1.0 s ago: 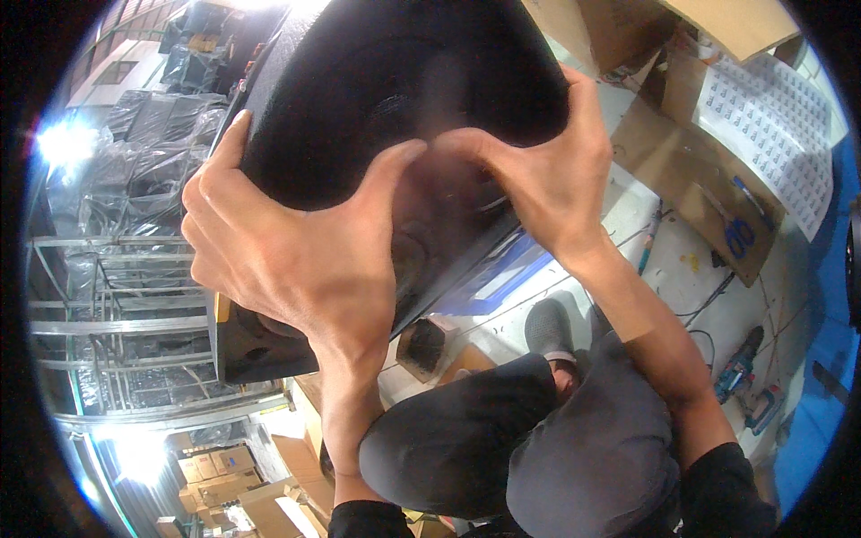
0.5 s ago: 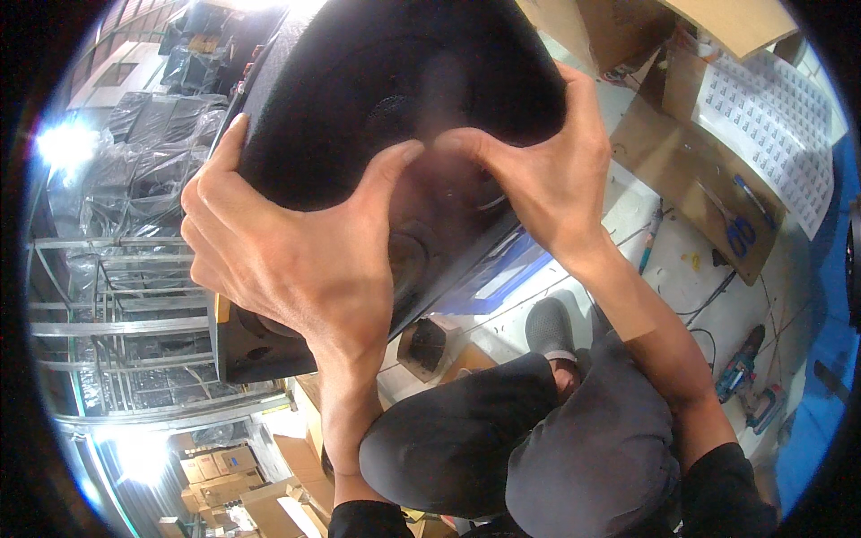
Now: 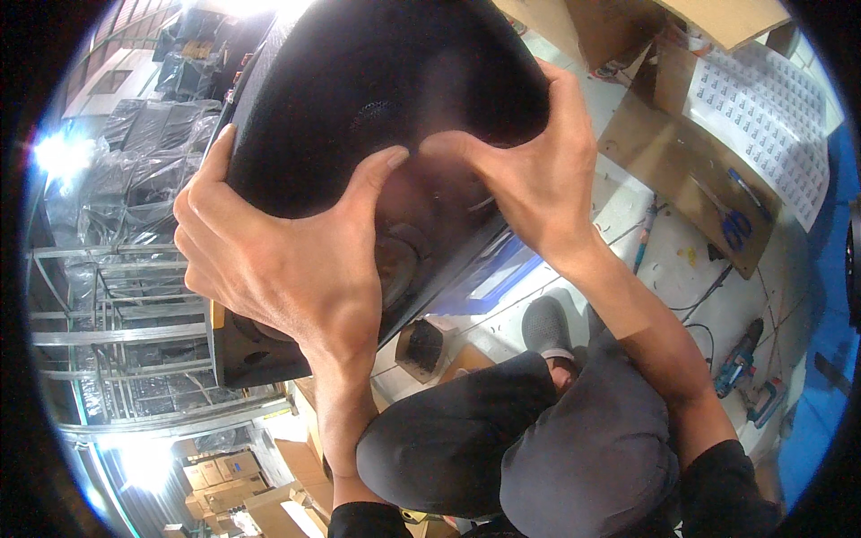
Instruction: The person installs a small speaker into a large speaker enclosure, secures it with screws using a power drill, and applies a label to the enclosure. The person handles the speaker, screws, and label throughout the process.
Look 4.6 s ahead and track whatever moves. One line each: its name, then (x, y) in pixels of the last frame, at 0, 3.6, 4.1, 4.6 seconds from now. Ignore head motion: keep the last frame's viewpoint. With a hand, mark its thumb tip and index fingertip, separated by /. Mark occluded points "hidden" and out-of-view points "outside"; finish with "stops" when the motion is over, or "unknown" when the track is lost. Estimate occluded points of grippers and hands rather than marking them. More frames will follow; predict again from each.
right hand: (426, 153)/(518, 72) (538, 322)/(541, 313) (558, 302)/(561, 293) (560, 301)/(563, 290)

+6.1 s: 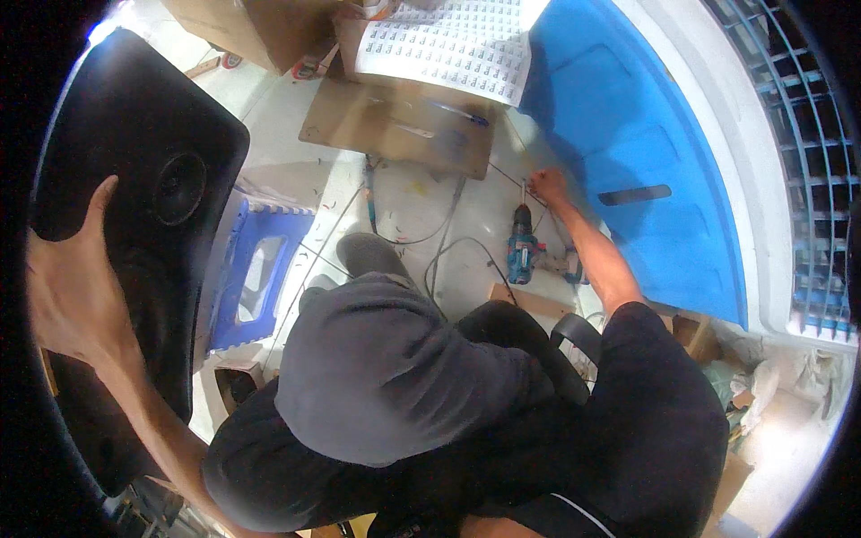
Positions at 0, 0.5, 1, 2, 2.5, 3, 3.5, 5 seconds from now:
teal cordless drill: (521, 250) (521, 250) (521, 250) (551, 252) (528, 295) (397, 267) (372, 253) (407, 232)
small black screw: hidden hidden hidden hidden hidden (166, 137) (161, 136) (179, 122)
right hand: (530, 174)/(531, 181) (518, 170)/(522, 180) (530, 181)/(534, 187) (556, 270)/(565, 236) (540, 294)/(521, 274) (409, 265)/(369, 215) (386, 256)/(338, 194) (385, 263)/(368, 203)

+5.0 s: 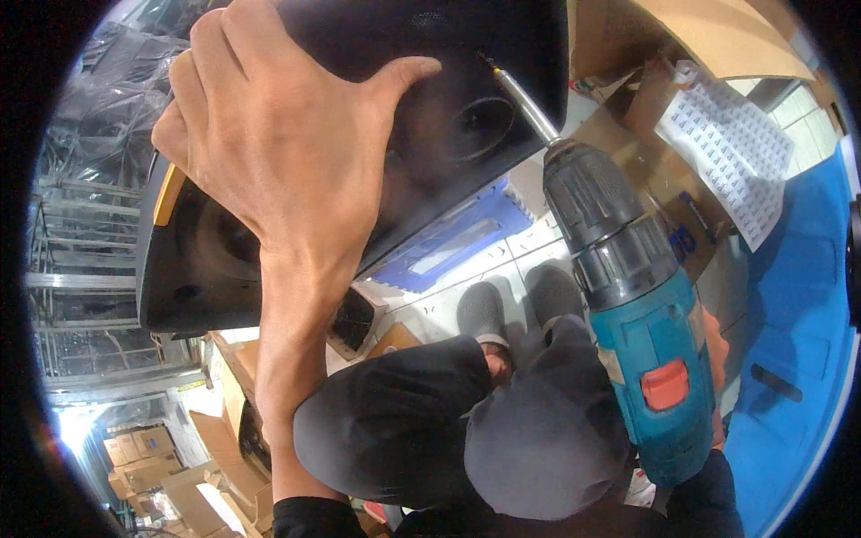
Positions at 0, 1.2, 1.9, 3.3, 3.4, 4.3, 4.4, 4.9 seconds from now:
teal cordless drill: (635, 309) (629, 306) (642, 306) (635, 275) (631, 275) (664, 260) (665, 259) (735, 324)
right hand: (613, 329)/(626, 266) (617, 331)/(627, 270) (621, 331)/(628, 270) (627, 288)/(627, 230) (626, 284)/(627, 226) (673, 272)/(672, 213) (680, 273)/(679, 217) (721, 363)/(767, 301)

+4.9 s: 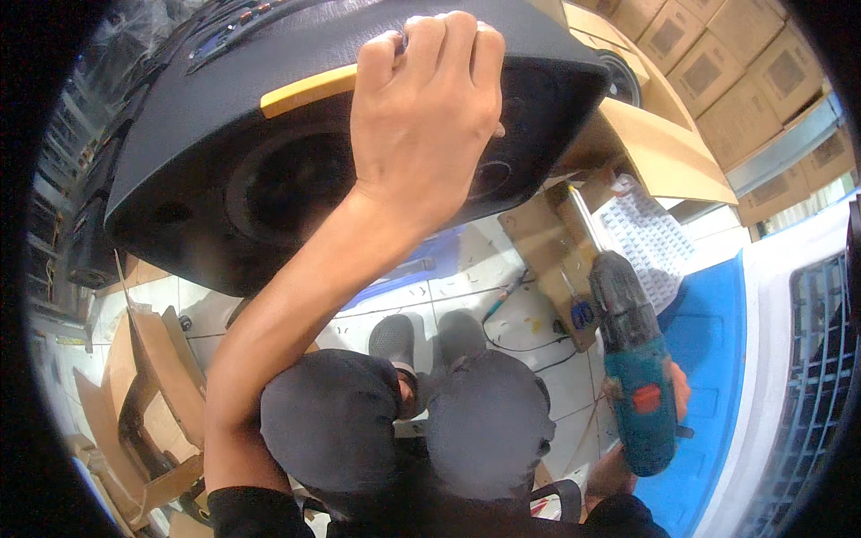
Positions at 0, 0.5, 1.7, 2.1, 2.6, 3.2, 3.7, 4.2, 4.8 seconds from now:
teal cordless drill: (635, 356) (695, 434) (756, 370) (751, 370) (679, 393) (673, 389) (664, 394) (670, 381) (675, 373)
left hand: (478, 119)/(478, 35) (365, 182)/(310, 134) (318, 384)/(313, 382) (315, 390)/(310, 387) (312, 381)/(308, 379) (305, 379)/(305, 377) (259, 379)/(263, 366) (293, 378)/(296, 374) (303, 375)/(311, 372)
right hand: (625, 384)/(661, 339) (777, 435)/(767, 353) (773, 407)/(744, 308) (763, 397)/(737, 311) (784, 339)/(762, 301) (777, 340)/(759, 310) (767, 338)/(748, 300) (767, 323)/(745, 289) (768, 321)/(750, 291)

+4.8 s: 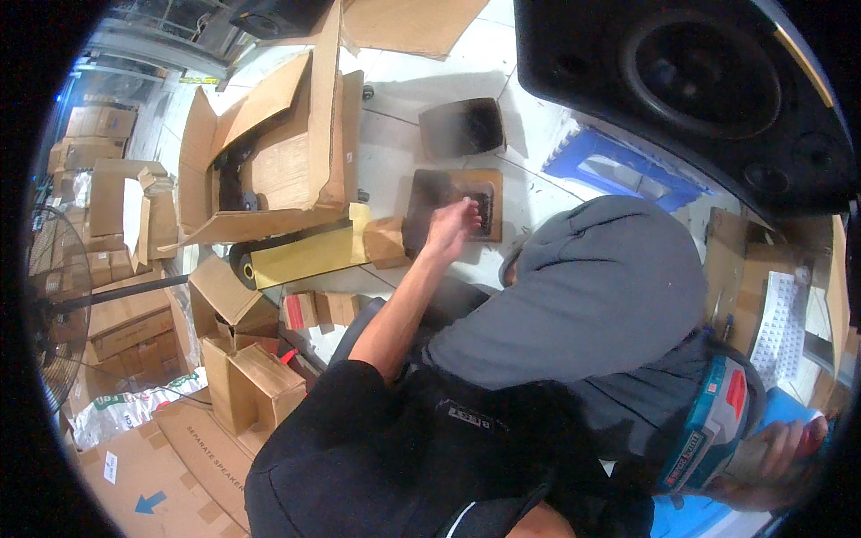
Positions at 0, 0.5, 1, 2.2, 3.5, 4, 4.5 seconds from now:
teal cordless drill: (740, 441) (805, 447) (793, 459) (762, 390) hidden (720, 426) (705, 347)
small black screw: hidden hidden hidden (702, 151) hidden hidden (815, 147)
left hand: (468, 201)/(475, 204) (472, 216)/(470, 216) (484, 211)/(479, 210) (684, 141)/(701, 138) unknown

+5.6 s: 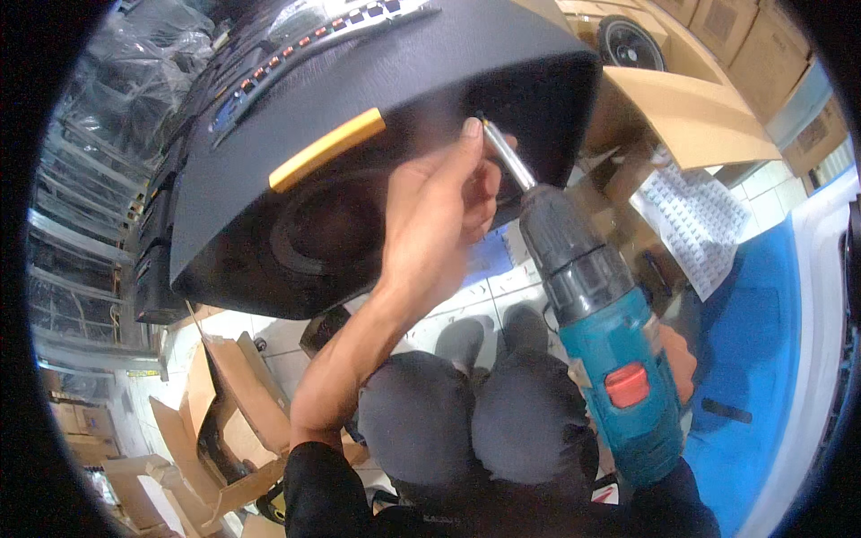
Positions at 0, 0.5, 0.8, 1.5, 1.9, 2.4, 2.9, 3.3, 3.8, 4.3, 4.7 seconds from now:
teal cordless drill: (608, 330) (626, 315) (632, 315) (610, 326) (603, 320) (588, 316) (561, 323) (565, 353) (613, 382) (607, 410) (599, 414)
small black screw: (479, 114) (484, 98) (484, 97) (470, 103) (467, 102) (467, 103) hidden hidden hidden hidden hidden
left hand: (482, 127)/(507, 150) (439, 114)/(403, 69) (429, 147)/(400, 115) (413, 109)/(394, 72) (416, 107)/(394, 73) (417, 105)/(394, 69) (421, 102)/(390, 70) (414, 175)/(393, 147) (455, 271)/(457, 269) (481, 275)/(489, 272) (497, 206)/(502, 232)
right hand: (580, 364)/(598, 324) (591, 352)/(608, 306) (593, 355)/(609, 307) (593, 363)/(610, 309) (594, 360)/(610, 303) (586, 355)/(599, 288) (579, 351)/(594, 280) (601, 358)/(620, 281) (609, 377)/(617, 352) (598, 396)/(613, 395) (588, 407)/(600, 395)

